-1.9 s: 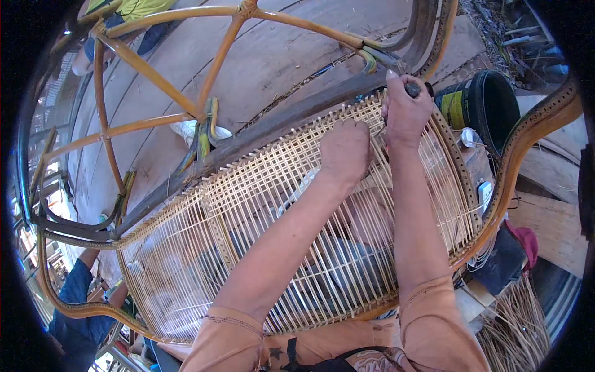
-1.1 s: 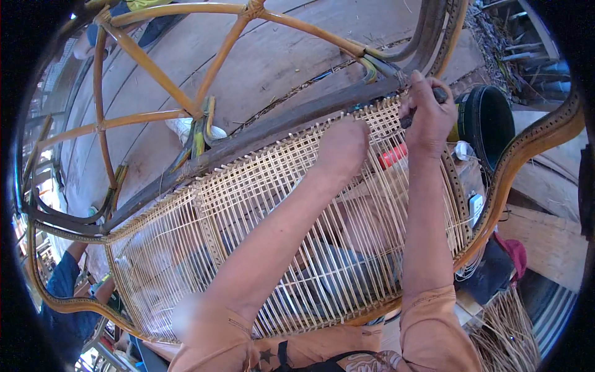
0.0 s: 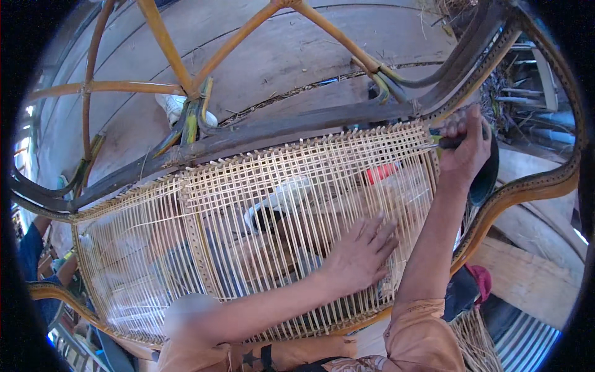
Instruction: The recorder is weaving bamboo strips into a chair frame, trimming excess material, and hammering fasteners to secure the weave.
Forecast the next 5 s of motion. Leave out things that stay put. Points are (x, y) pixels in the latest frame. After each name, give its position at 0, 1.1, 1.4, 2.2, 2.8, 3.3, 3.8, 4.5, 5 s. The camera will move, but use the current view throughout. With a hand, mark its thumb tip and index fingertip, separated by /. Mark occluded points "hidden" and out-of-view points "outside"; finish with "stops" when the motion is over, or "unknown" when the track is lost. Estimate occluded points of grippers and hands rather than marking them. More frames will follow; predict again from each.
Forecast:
knife with black handle: (451, 141) (436, 148) (427, 158) (424, 152) (434, 151) (419, 135) (455, 151) (431, 140) (430, 192)
thin bamboo weaving strip: (270, 193) (270, 193) (274, 193) (278, 190) (284, 188) (284, 188) (251, 193) stops
left hand: (388, 266)/(392, 234) (389, 266)/(393, 236) (382, 172)/(382, 165) (378, 165)/(376, 160) (379, 172)/(386, 158) (389, 187)/(391, 164) (399, 224)/(392, 188) (400, 216)/(386, 181) (399, 229)/(382, 191)
right hand: (469, 108)/(470, 116) (448, 117)/(451, 125) (443, 124)/(445, 132) (433, 115)/(436, 125) (446, 119)/(448, 127) (416, 108)/(423, 114) (472, 124)/(468, 117) (434, 140)/(446, 141) (431, 173)/(443, 168)

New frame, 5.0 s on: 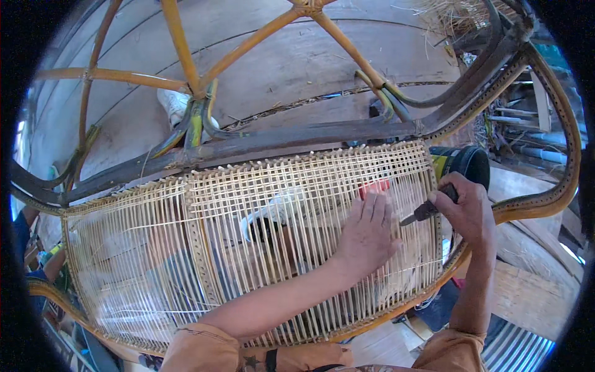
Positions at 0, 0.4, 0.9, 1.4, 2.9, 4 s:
knife with black handle: (430, 208) (396, 189) (387, 215) (353, 231) (247, 220) (237, 223)
thin bamboo weaving strip: (274, 203) (274, 203) (230, 221) (237, 217) (202, 218) (210, 230)
left hand: (397, 242)/(383, 206) (318, 247)/(302, 216) (193, 226)/(178, 215) (197, 214)/(187, 220) (201, 210)/(193, 216) (208, 215)/(187, 188)
right hand: (432, 192)/(442, 187) (402, 186)/(411, 180) (411, 211)/(410, 204) (366, 220)/(366, 215) (260, 211)/(260, 204) (243, 230)/(250, 226)

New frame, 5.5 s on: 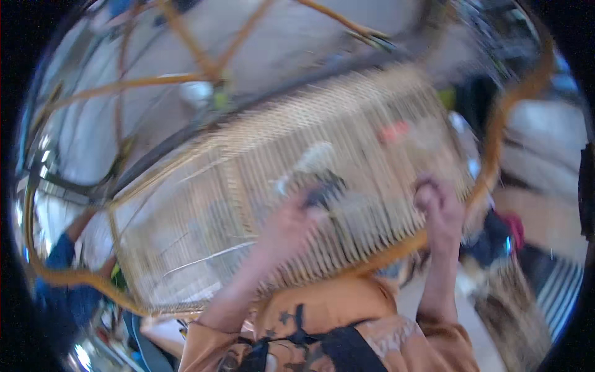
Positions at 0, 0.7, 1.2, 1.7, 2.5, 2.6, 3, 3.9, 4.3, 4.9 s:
knife with black handle: (322, 195) (163, 154) (184, 124) (198, 121) (196, 132) (199, 132) (201, 145) hidden hidden hidden
hammer with wrapped grip: hidden hidden (454, 250) (290, 190) (280, 199) (274, 201) (394, 213) (428, 236) (430, 235) (485, 237)
left hand: (311, 211)/(309, 190) (173, 140)/(178, 148) (193, 116)/(197, 123) (215, 119)/(207, 121) (211, 128)/(206, 132) (213, 129)/(208, 133) (221, 132)/(214, 134) (410, 253)/(408, 242) (414, 237)/(407, 223) (448, 276)/(448, 252)
right hand: (425, 199)/(422, 188) (408, 237)/(409, 235) (446, 247)/(443, 219) (275, 162)/(271, 170) (268, 169)/(261, 180) (265, 167)/(257, 178) (392, 230)/(389, 223) (415, 240)/(416, 235) (414, 239)/(418, 229) (456, 242)/(461, 225)

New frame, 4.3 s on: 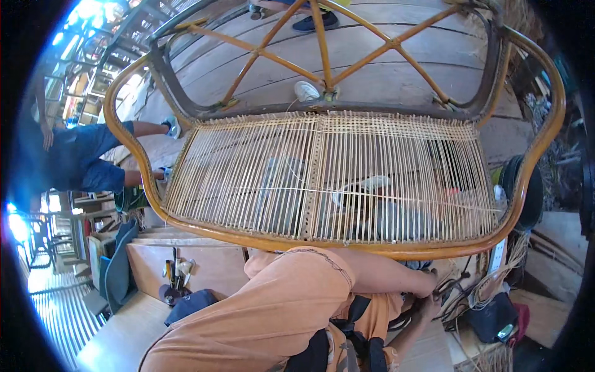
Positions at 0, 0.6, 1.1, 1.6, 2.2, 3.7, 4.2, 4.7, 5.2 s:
hammer with wrapped grip: (443, 292) (498, 251) (374, 167) (356, 178) (352, 177) (351, 176) (359, 177) (356, 174) (355, 174)
flat brown chisel-like tool: hidden (436, 284) (324, 117) (328, 127) (328, 134) (330, 131) (334, 129) (333, 129) hidden
left hand: (428, 289)/(427, 274) (460, 269)/(462, 257) (322, 100)/(316, 94) (338, 107)/(333, 96) (341, 110)/(337, 99) (338, 100)/(335, 91) (340, 104)/(337, 95) stops
right hand: (428, 289)/(434, 283) (471, 249)/(478, 240) (371, 148)/(369, 154) (354, 160)/(352, 170) (350, 155)/(342, 161) (352, 154)/(343, 159) (361, 157)/(353, 166) (358, 151)/(350, 158) (357, 152)/(348, 159)

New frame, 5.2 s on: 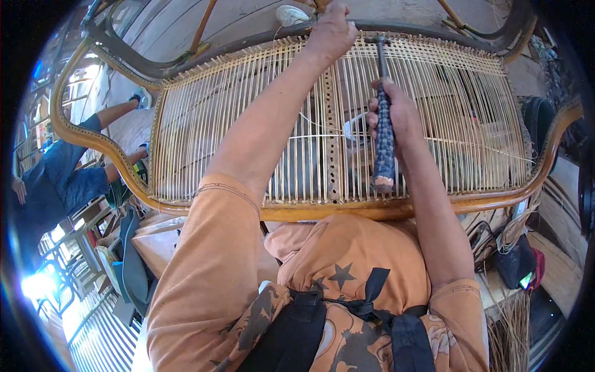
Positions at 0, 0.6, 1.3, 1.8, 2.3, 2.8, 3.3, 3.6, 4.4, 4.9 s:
hammer with wrapped grip: (384, 109) (386, 102) (375, 101) (378, 104) (378, 106) (374, 105) (371, 108) (371, 105) (396, 116) (385, 116)
left hand: (350, 23)/(344, 10) (342, 13)/(336, 3) (347, 24)/(340, 10) (347, 21)/(343, 7) (336, 10)/(331, 4) (345, 22)/(343, 8) (344, 23)/(341, 8) (346, 22)/(342, 7) (352, 25)/(344, 12) (353, 26)/(346, 12)
right hand: (384, 81)/(372, 90) (388, 73)/(375, 80) (377, 73)/(367, 83) (381, 76)/(371, 89) (379, 78)/(369, 89) (379, 78)/(369, 90) (370, 77)/(356, 84) (374, 74)/(360, 82) (398, 87)/(384, 93) (384, 86)/(370, 94)

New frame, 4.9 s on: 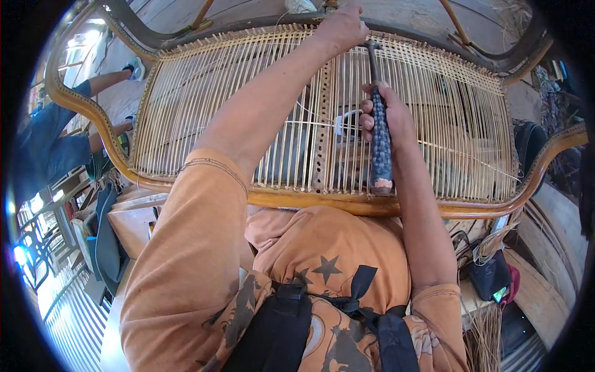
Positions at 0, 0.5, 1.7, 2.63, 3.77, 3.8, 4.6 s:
hammer with wrapped grip: (379, 113) (390, 115) (390, 112) (392, 113) (397, 112) (397, 112) (393, 107)
left hand: (361, 24)/(357, 9) (362, 21)/(359, 12) (369, 21)/(366, 10) (377, 23)/(373, 10) (376, 19)/(373, 8) (375, 17)/(371, 5) (370, 13)/(367, 1)
right hand: (382, 84)/(367, 90) (397, 89)/(380, 91) (400, 85)/(383, 87) (400, 87)/(386, 94) (403, 87)/(387, 93) (405, 87)/(390, 92) (402, 82)/(389, 89)

